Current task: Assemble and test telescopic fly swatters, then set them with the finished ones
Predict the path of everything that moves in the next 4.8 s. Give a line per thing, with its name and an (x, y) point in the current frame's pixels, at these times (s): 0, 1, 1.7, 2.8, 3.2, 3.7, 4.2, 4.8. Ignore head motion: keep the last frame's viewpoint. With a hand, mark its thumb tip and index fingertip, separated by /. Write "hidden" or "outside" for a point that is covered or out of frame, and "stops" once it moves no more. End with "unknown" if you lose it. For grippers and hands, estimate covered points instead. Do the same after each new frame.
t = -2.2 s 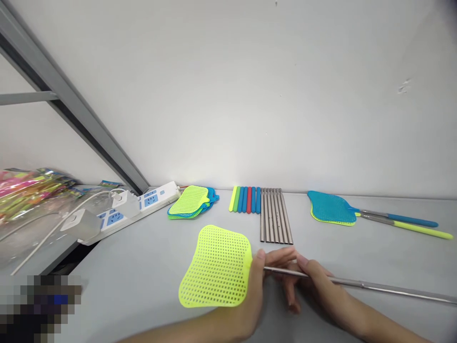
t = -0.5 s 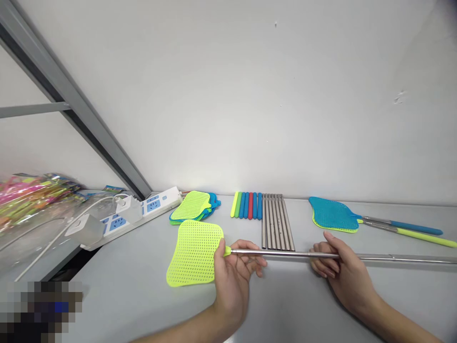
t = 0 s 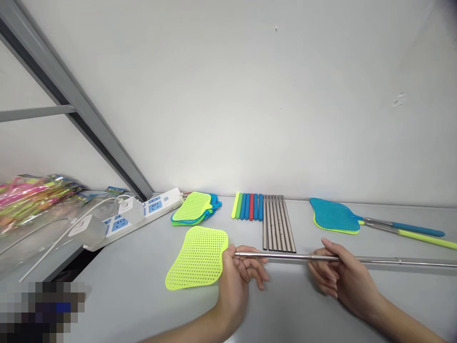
neon yellow telescopic fly swatter: (278, 255) (283, 262) (287, 268) (286, 280) (288, 281) (287, 281) (288, 288) (289, 277)
left hand: (238, 245)/(260, 255) (244, 253)/(275, 260) (250, 257)/(282, 265) (252, 269)/(288, 274) (255, 269)/(290, 274) (252, 270)/(287, 276) (257, 284)/(288, 281) (256, 270)/(285, 268)
right hand: (321, 240)/(337, 279) (322, 240)/(339, 291) (316, 248)/(321, 305) (308, 254)/(308, 318) (311, 254)/(306, 319) (307, 253)/(301, 321) (303, 256)/(293, 329) (295, 248)/(291, 308)

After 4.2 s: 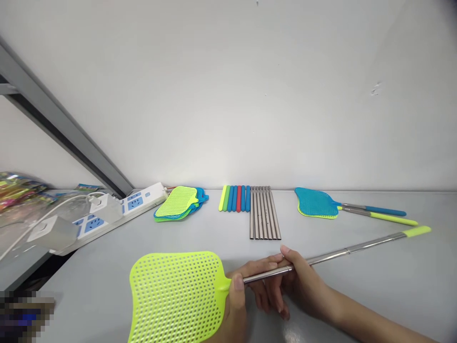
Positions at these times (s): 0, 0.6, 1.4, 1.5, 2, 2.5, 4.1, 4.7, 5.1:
neon yellow telescopic fly swatter: (271, 273) (273, 264) (271, 248) (271, 248) (272, 248) (272, 250) (274, 268) (276, 270) (274, 273)
left hand: (241, 273)/(271, 267) (240, 260)/(269, 255) (240, 243)/(265, 247) (240, 243)/(264, 246) (240, 244)/(265, 245) (240, 243)/(269, 250) (252, 260)/(262, 285) (263, 260)/(275, 298) (263, 260)/(281, 303)
right hand: (287, 243)/(276, 310) (279, 236)/(274, 292) (278, 233)/(280, 254) (280, 232)/(280, 254) (282, 232)/(272, 248) (281, 235)/(274, 256) (303, 232)/(306, 274) (302, 239)/(316, 282) (297, 245)/(305, 290)

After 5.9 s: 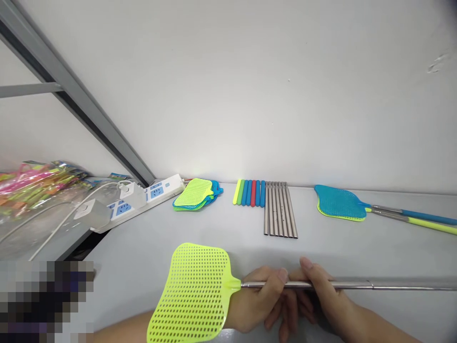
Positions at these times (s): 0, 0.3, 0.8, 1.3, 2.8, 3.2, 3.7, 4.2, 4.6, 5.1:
neon yellow telescopic fly swatter: (293, 284) (293, 274) (293, 250) (287, 260) (298, 282) (299, 284) (300, 275) (295, 262) (293, 247) (294, 250)
left hand: (288, 267)/(310, 339) (286, 259)/(300, 320) (233, 231)/(260, 228) (241, 230)/(262, 231) (261, 258)/(281, 264) (267, 263)/(292, 276) (268, 256)/(292, 275) (255, 242)/(271, 263) (252, 231)/(258, 253) (253, 232)/(264, 254)
right hand: (301, 261)/(311, 318) (300, 253)/(308, 308) (309, 241)/(318, 285) (301, 251)/(309, 303) (300, 260)/(303, 341) (301, 263)/outside (297, 257)/(296, 327) (301, 265)/(301, 285) (305, 242)/(323, 278) (306, 241)/(328, 281)

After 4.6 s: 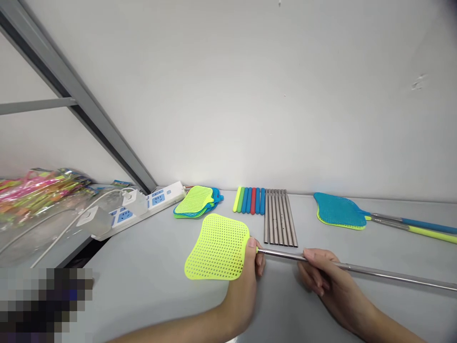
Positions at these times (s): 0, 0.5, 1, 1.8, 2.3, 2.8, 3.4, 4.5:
left hand: (252, 239)/(258, 262) (253, 241)/(264, 264) (254, 240)/(270, 255) (264, 247)/(268, 255) (266, 248)/(268, 262) (259, 243)/(267, 258) (265, 243)/(272, 261) (267, 242)/(271, 272)
right hand: (305, 251)/(324, 290) (306, 251)/(329, 293) (303, 248)/(331, 298) (302, 245)/(323, 291) (301, 242)/(321, 284) (301, 243)/(318, 284) (309, 240)/(324, 282) (315, 240)/(339, 270)

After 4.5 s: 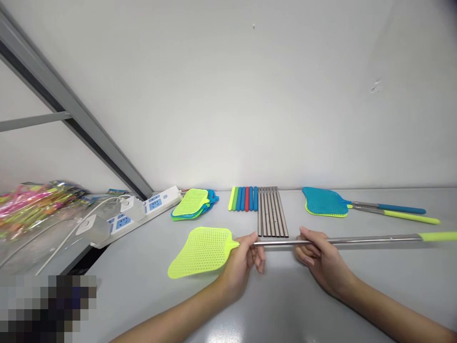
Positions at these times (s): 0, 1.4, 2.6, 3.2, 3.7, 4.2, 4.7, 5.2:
neon yellow telescopic fly swatter: (282, 243) (273, 254) (275, 266) (281, 269) (288, 277) (286, 271) (274, 261) (280, 247)
left hand: (258, 233)/(263, 258) (265, 240)/(287, 286) (270, 252)/(290, 311) (279, 255)/(298, 327) (285, 259)/(294, 332) (278, 252)/(301, 318) (286, 259)/(284, 274) (254, 231)/(265, 249)
right hand: (300, 228)/(322, 252) (301, 237)/(309, 285) (303, 248)/(303, 303) (301, 252)/(306, 312) (296, 259)/(314, 310) (288, 250)/(304, 298) (282, 250)/(292, 277) (297, 239)/(312, 269)

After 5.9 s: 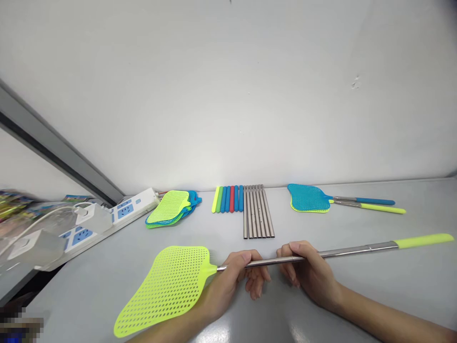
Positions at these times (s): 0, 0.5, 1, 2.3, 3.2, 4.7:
neon yellow telescopic fly swatter: (271, 261) (270, 264) (270, 267) (272, 278) (282, 288) (258, 257)
left hand: (251, 250)/(269, 280) (256, 253)/(272, 288) (263, 259)/(275, 295) (266, 275)/(277, 308) (281, 279)/outside (248, 246)/(254, 280)
right hand: (288, 242)/(298, 277) (289, 241)/(295, 284) (287, 243)/(288, 286) (286, 254)/(298, 299) (283, 266)/(286, 312) (296, 232)/(314, 266)

